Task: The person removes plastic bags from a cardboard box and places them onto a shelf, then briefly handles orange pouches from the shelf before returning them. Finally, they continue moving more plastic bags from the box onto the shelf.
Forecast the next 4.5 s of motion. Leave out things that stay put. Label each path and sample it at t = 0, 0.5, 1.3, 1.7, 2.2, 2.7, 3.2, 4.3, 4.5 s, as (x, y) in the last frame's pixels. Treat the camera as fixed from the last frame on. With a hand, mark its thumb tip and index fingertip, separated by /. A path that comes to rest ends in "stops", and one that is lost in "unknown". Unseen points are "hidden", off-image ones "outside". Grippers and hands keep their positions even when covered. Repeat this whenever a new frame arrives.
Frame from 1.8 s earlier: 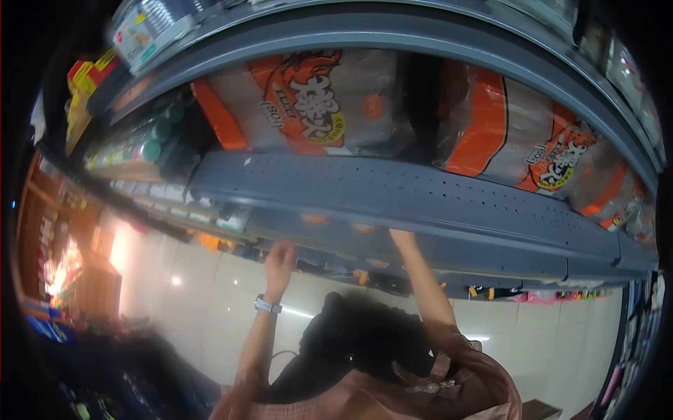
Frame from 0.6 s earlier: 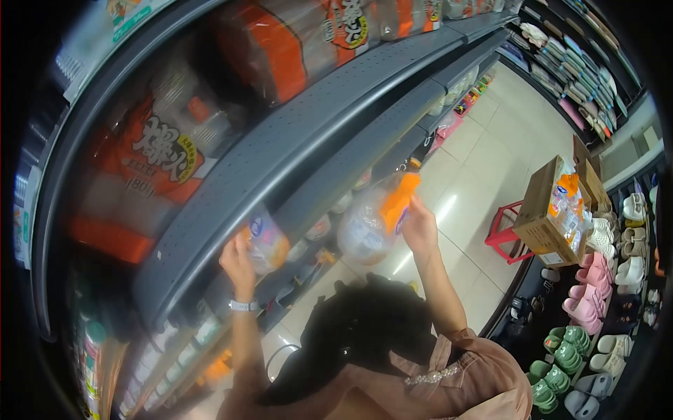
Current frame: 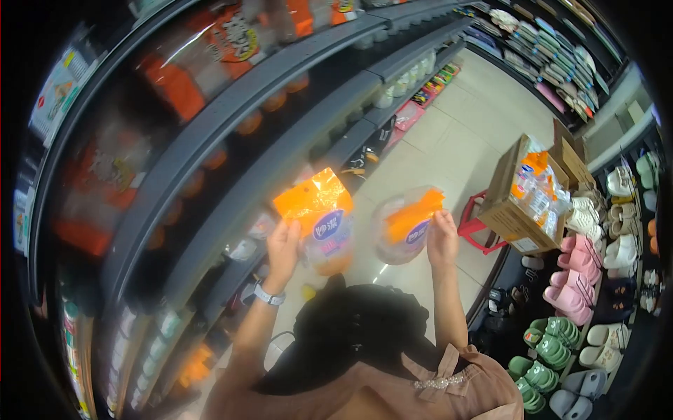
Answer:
orange-topped bag of plastic cups: (408, 225) (464, 245) (529, 221) (561, 228) (554, 208) stops
orange-topped bag of plastic cups: (321, 220) (423, 229) (513, 166) (539, 170) (548, 178) (546, 184) (545, 185) (507, 180) (481, 193)
orange-topped bag of plastic cups: hidden (542, 199) (542, 199) (542, 199) (542, 199) (542, 199) (539, 199) (547, 176) (524, 173)
left hand: (295, 223)/(304, 219) (411, 212)/(419, 207) (513, 144)/(516, 149) (541, 151)/(541, 155) (550, 168)/(549, 171) (549, 179)/(546, 176) (546, 184)/(543, 181) (509, 183)/(503, 179) (482, 198)/(476, 192)
right hand: (437, 213)/(434, 211) (503, 241)/(502, 240) (556, 219)/(555, 220) (582, 222)/(581, 223) (569, 207)/(573, 206) (561, 196)/(563, 192) (549, 186)/(550, 186) (553, 168)/(552, 166) (534, 160)/(532, 159)

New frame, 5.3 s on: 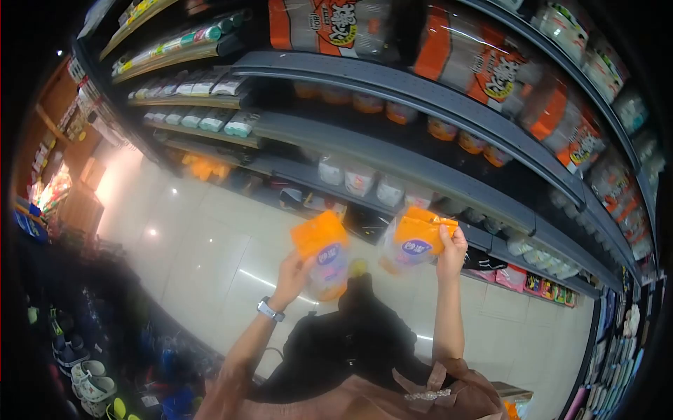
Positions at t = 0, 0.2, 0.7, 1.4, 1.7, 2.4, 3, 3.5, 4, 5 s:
orange-topped bag of plastic cups: (324, 254) (312, 205) (315, 113) (293, 110) (292, 110) (291, 110) (296, 107) stops
orange-topped bag of plastic cups: (415, 239) (400, 192) (385, 134) (362, 125) (340, 118) (325, 117) stops
left hand: (314, 258)/(317, 250) (299, 207)/(303, 203) (305, 108)/(306, 111) (283, 100)/(281, 93) (286, 112)/(276, 109) (282, 108)/(276, 106) (327, 199)/(330, 198) (367, 326)/(371, 323) (419, 380)/(421, 378) (496, 408)/(503, 403)
right hand: (442, 227)/(442, 222) (434, 176)/(431, 171) (427, 113)/(424, 110) (375, 125)/(384, 120) (353, 118)/(364, 112) (335, 111)/(355, 108) (393, 201)/(394, 201) (323, 387)/(319, 386) (395, 407)/(393, 405) outside

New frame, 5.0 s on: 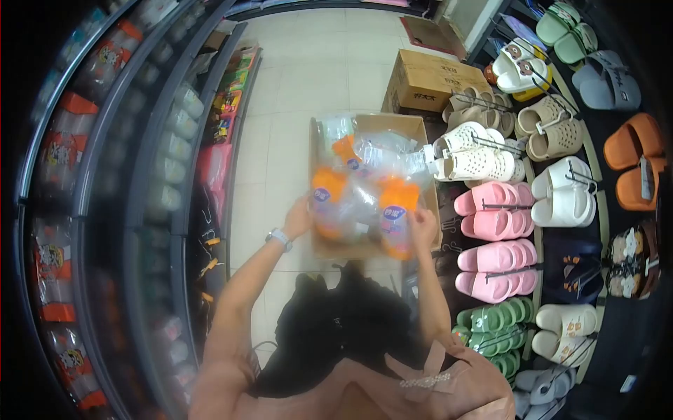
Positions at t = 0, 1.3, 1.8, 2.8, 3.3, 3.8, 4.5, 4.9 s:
orange-topped bag of plastic cups: (397, 215) (389, 210) (292, 259) (126, 373) (137, 377) (140, 385) (135, 385) hidden
orange-topped bag of plastic cups: (328, 203) (341, 233) (229, 334) (144, 411) (150, 401) (147, 406) (144, 406) hidden
left hand: (315, 210)/(310, 195) (322, 226)/(320, 227) (212, 342)/(213, 341) outside (143, 415)/(143, 412) (153, 408)/(146, 409) (162, 390)/(158, 386) (199, 382)/(199, 376)
right hand: (409, 214)/(415, 213) (399, 191)/(399, 186) (288, 237)/(291, 237) (109, 354)/(110, 355) (125, 363)/(123, 356) (138, 378)/(136, 372) (179, 359)/(179, 357) (270, 346)/(276, 345)

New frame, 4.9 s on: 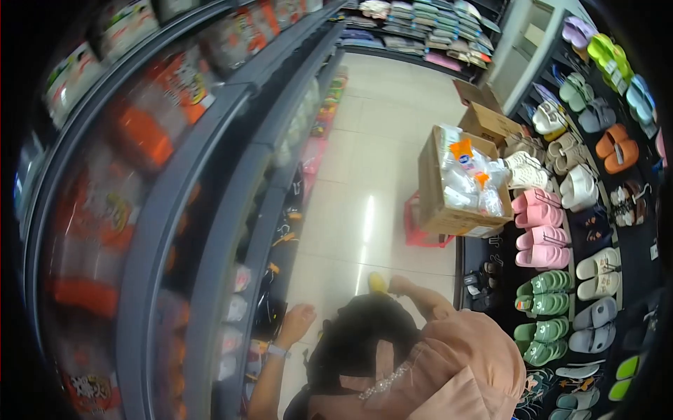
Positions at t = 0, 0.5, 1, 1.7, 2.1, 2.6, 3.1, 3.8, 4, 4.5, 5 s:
orange-topped bag of plastic cups: (463, 154) (463, 154) (462, 150) (469, 158) (458, 167) (445, 170) (440, 171) (403, 173) (364, 184) (233, 235) (201, 259)
orange-topped bag of plastic cups: (488, 196) (488, 196) (488, 196) (488, 196) (488, 196) (490, 194) (498, 183) (456, 150) (425, 150) (322, 162) (249, 181)
left hand: (313, 314)/(311, 308) (397, 244)/(393, 241) (418, 216)/(414, 215) (466, 152)/(461, 149) (456, 163)/(454, 165) (446, 163)/(444, 167) (441, 165)/(439, 170) (402, 173)/(401, 177) (360, 188)/(356, 191) (213, 241)/(217, 237) (159, 269)/(160, 264)
right hand: (387, 290)/(391, 291) (455, 188)/(454, 190) (469, 156)/(471, 153) (482, 152)/(477, 149) (477, 169)/(474, 169) (481, 184)/(485, 185) (512, 177)/(509, 178) (476, 139)/(471, 133) (444, 132)/(436, 128) (334, 132)/(323, 131) (250, 144)/(241, 148)

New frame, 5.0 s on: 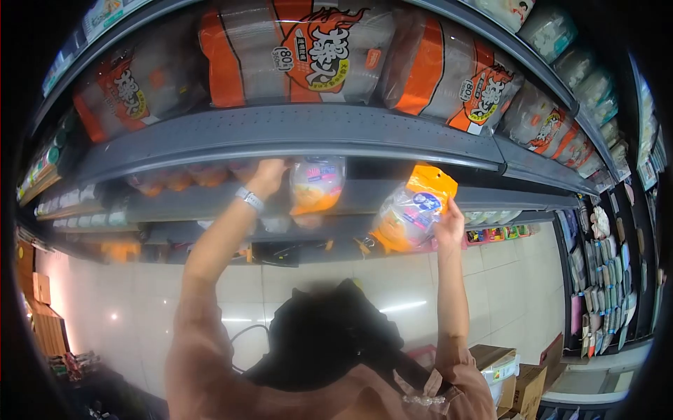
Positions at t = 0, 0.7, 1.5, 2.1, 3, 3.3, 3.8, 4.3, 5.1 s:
orange-topped bag of plastic cups: (317, 186) (295, 178) (305, 174) hidden hidden hidden hidden hidden hidden
orange-topped bag of plastic cups: (414, 211) (359, 169) (352, 168) hidden hidden hidden hidden hidden hidden
clear green-label bag of plastic bowls: (476, 399) (476, 399) (476, 399) (476, 399) (476, 399) (476, 399) (484, 402) (503, 384) (490, 351)
left hand: (288, 145)/(294, 144) (283, 174)/(273, 168) (302, 173)/(290, 161) (361, 269)/(363, 264) (455, 352)/(452, 350) (468, 365)/(467, 362) (488, 375)/(487, 374) (499, 384)/(503, 381) (508, 348)/(502, 349)
right hand: (451, 198)/(444, 189) (378, 166)/(381, 159) (361, 158)/(369, 152) (407, 271)/(405, 270) (473, 407)/(479, 405) outside (490, 412)/(487, 413) (517, 395)/(517, 391) (443, 407)/(441, 408)

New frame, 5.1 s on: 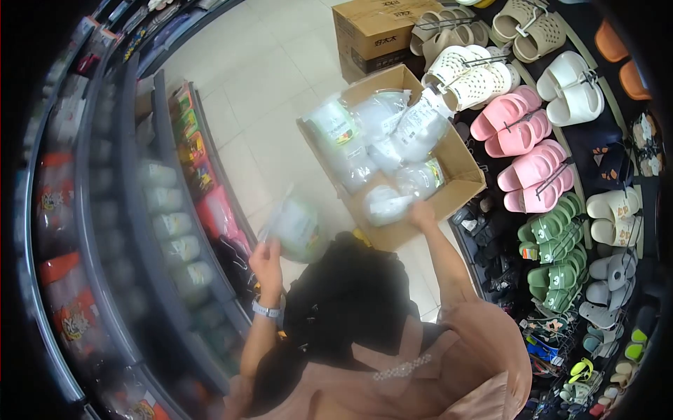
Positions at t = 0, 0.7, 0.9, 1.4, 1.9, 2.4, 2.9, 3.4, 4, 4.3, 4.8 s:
clear green-label bag of plastic bowls: (296, 228) (272, 235) (256, 229) (160, 246) (129, 272) (138, 291) (143, 291) (142, 287) (139, 289) (139, 289) hidden
clear green-label bag of plastic bowls: (386, 206) (375, 175) (349, 146) (243, 150) (134, 201) (118, 243) (124, 255) (123, 254) (123, 254) (123, 254) hidden
left hand: (275, 239)/(280, 246) (252, 246)/(257, 249) (228, 243)/(234, 245) (138, 270)/(144, 265) (116, 296)/(117, 290) (130, 315)/(130, 316) (147, 308)/(146, 309) (148, 302)/(149, 308) (165, 237)/(164, 236) (194, 195)/(195, 194) (240, 153)/(243, 151)
right hand: (406, 217)/(410, 211) (393, 160)/(391, 163) (376, 131)/(370, 130) (260, 116)/(256, 118) (130, 169)/(127, 173) (97, 215)/(96, 222) (116, 240)/(113, 234) (127, 241)/(126, 234) (234, 171)/(235, 172) (284, 134)/(285, 132) (337, 105)/(345, 104)

